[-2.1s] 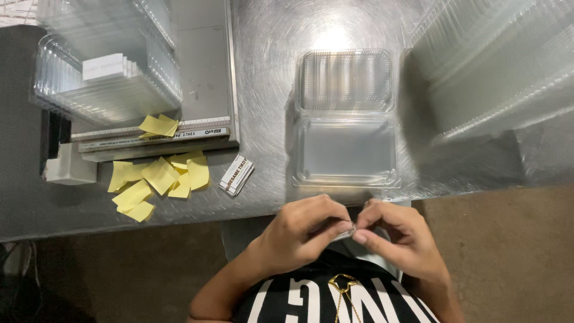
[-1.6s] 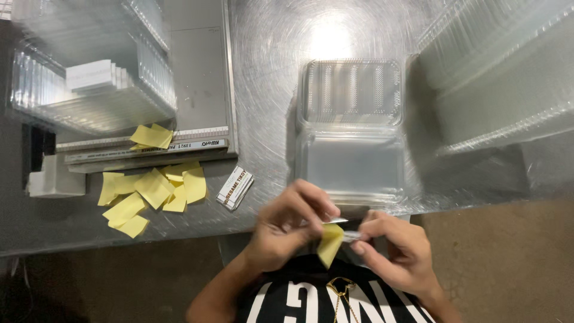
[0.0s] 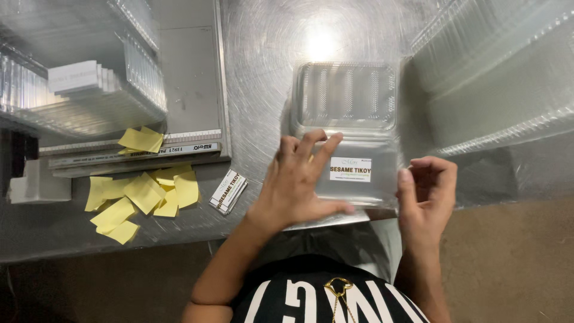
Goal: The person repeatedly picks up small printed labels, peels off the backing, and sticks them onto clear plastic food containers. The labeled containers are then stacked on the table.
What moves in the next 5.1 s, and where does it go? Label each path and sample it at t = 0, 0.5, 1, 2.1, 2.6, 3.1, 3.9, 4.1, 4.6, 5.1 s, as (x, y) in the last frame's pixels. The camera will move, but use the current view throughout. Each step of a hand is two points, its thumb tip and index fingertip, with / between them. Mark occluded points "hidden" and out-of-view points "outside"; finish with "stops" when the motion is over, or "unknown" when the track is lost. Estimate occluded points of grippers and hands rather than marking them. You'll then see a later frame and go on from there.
clear plastic clamshell container: (346, 135) (347, 133) (351, 136) outside (75, 46) stops
white Sesame Tikoy label: (351, 170) (349, 162) (349, 165) hidden (72, 65) stops
white Sesame Tikoy label: (227, 190) (227, 190) (227, 190) (227, 190) (227, 190) (227, 180) (220, 183) (242, 198) (358, 254) (363, 252)
yellow label backing paper: hidden hidden hidden (67, 75) (55, 188) hidden hidden hidden hidden hidden
left hand: (351, 216)/(332, 142) (352, 210)/(334, 136) (349, 215)/(332, 138) outside/(33, 27) (58, 149)/(26, 143) (242, 178)/(225, 162) (232, 169)/(230, 163) (261, 186)/(260, 186) (358, 254)/(354, 252) (362, 251)/(358, 249)
right hand: (403, 172)/(418, 164) (415, 198)/(403, 190) (408, 210)/(399, 204) (407, 196)/(406, 210) (405, 196)/(404, 211) (417, 197)/(417, 212) (429, 202)/(423, 216) (422, 228)/(417, 232) (352, 248)/(358, 244) (357, 246)/(360, 242)

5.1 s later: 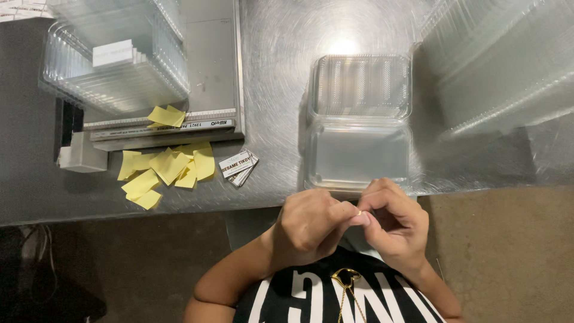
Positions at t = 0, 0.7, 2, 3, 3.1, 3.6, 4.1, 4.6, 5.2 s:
white Sesame Tikoy label: (358, 214) (357, 210) (358, 210) (348, 213) (346, 213) (353, 214) (351, 236) (366, 209) (358, 160)
yellow label backing paper: hidden hidden hidden hidden hidden hidden (355, 233) (272, 182) (329, 159)
left hand: (357, 213)/(352, 209) (356, 210)/(351, 208) (356, 209)/(352, 208) (351, 203)/(347, 199) (347, 201)/(343, 197) (355, 201)/(353, 198) (345, 203)/(348, 200) (280, 161)/(277, 152) (341, 154)/(331, 155)
right hand: (357, 217)/(360, 214) (360, 214)/(360, 212) (361, 215)/(363, 213) (360, 211)/(358, 207) (364, 211)/(362, 207) (359, 211)/(357, 209) (363, 227)/(364, 222) (382, 199)/(392, 199) (368, 161)/(382, 169)

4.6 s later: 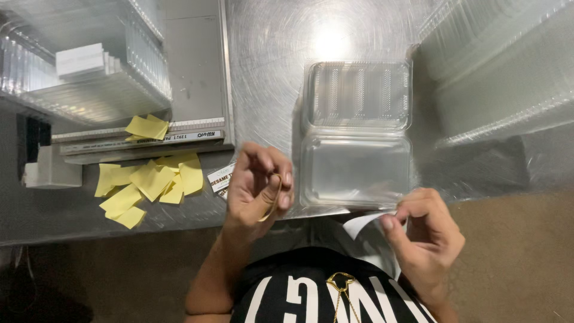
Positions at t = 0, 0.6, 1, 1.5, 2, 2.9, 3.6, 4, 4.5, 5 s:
clear plastic clamshell container: (358, 134) (358, 134) (358, 134) (358, 134) (366, 131) outside (67, 33) stops
white Sesame Tikoy label: (366, 223) (359, 172) (352, 169) (359, 168) (353, 157) outside (66, 51) stops
white Sesame Tikoy label: (222, 178) (222, 178) (222, 178) (222, 178) (222, 178) (222, 178) (222, 178) (229, 175) (224, 176) (337, 224)
yellow label backing paper: (270, 202) (328, 170) (330, 166) (317, 151) (326, 154) (124, 14) (110, 157) hidden hidden hidden
left hand: (278, 179)/(274, 169) (341, 165)/(330, 167) (339, 165)/(329, 163) (360, 177)/(345, 137) (362, 208)/(345, 136) outside (80, 135)/(51, 123) (236, 173)/(223, 162) (232, 169)/(218, 166) (338, 219)/(326, 213)
right hand: (384, 214)/(394, 214) (369, 172)/(383, 182) (360, 171)/(380, 181) (398, 166)/(407, 151) (427, 196)/(419, 180) (402, 182)/(413, 173) (399, 188)/(413, 177) (399, 187)/(414, 177) (405, 185)/(422, 178) (356, 225)/(359, 220)

